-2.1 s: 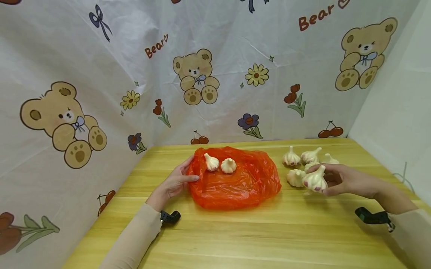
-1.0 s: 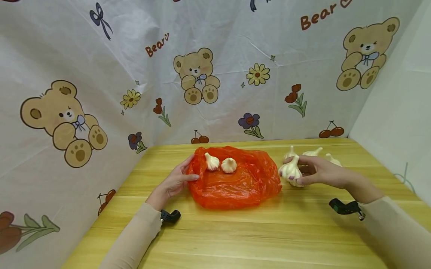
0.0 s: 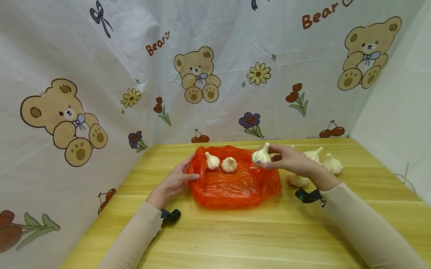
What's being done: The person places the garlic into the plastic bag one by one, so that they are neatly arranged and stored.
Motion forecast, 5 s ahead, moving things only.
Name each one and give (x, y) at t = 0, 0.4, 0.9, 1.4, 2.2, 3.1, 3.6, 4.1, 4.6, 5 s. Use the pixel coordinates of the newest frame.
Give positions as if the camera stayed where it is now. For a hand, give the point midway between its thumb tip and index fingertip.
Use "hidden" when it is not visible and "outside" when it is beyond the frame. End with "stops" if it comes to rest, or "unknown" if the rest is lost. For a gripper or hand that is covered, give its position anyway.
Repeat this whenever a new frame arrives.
white garlic bulb: (261, 156) (249, 153) (244, 155) (244, 158) (244, 163) stops
right hand: (264, 160) (252, 156) (246, 158) (247, 160) (248, 163) (251, 160) (258, 160) (276, 160) (290, 167) (294, 170)

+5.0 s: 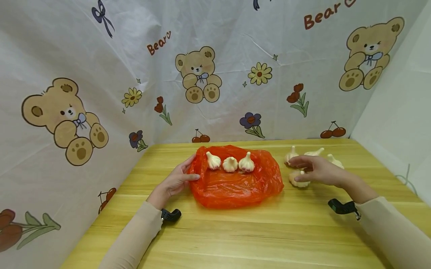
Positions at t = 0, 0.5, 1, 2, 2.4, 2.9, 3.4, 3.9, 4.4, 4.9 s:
white garlic bulb: (300, 179) (300, 179) (299, 178) (299, 176) (297, 169) (288, 162) (271, 159) (252, 159) (233, 161) (221, 160)
right hand: (295, 171) (296, 176) (297, 180) (297, 181) (294, 173) (285, 166) (268, 164) (251, 164) (232, 166) (219, 164)

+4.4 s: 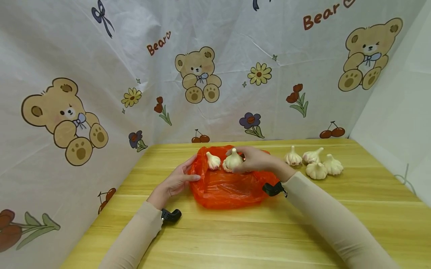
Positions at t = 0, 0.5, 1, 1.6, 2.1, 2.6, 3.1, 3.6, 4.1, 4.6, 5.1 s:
white garlic bulb: (233, 161) (221, 160) (215, 165) (213, 172) (213, 174) stops
right hand: (232, 166) (219, 164) (214, 168) (213, 174) (214, 175) (219, 174) (227, 172) (243, 170) (263, 166) (289, 158) (319, 151)

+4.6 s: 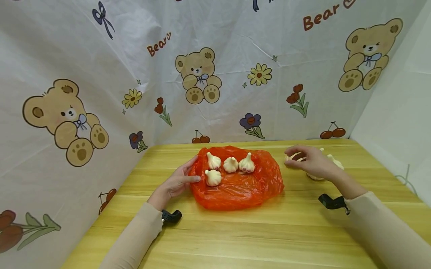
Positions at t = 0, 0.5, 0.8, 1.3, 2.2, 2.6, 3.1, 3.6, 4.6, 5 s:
white garlic bulb: (335, 162) (335, 162) (335, 162) (335, 162) (334, 166) (334, 165) (338, 160) (332, 149) (296, 149) (282, 149)
right hand: (289, 159) (320, 151) (331, 150) (334, 154) (336, 165) (337, 164) (339, 160) (334, 149) (297, 148) (282, 150)

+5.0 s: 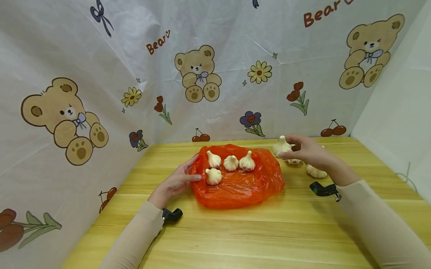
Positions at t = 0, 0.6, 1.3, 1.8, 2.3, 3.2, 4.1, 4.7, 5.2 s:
white garlic bulb: (282, 147) (266, 149) (242, 152) (233, 159) (230, 165) (230, 173) stops
right hand: (283, 148) (266, 151) (243, 154) (235, 160) (232, 167) (232, 174) (233, 172) (237, 168) (246, 165)

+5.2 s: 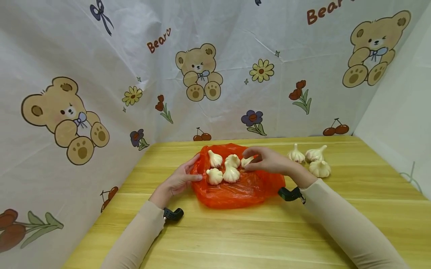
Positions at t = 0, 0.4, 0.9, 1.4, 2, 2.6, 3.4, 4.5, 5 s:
white garlic bulb: (320, 168) (320, 168) (320, 168) (320, 168) (320, 168) (320, 168) (318, 173) (314, 164) (301, 157)
right hand: (247, 164) (255, 162) (276, 157) (299, 152) (315, 151) (323, 159) (321, 170) (312, 165) (299, 159)

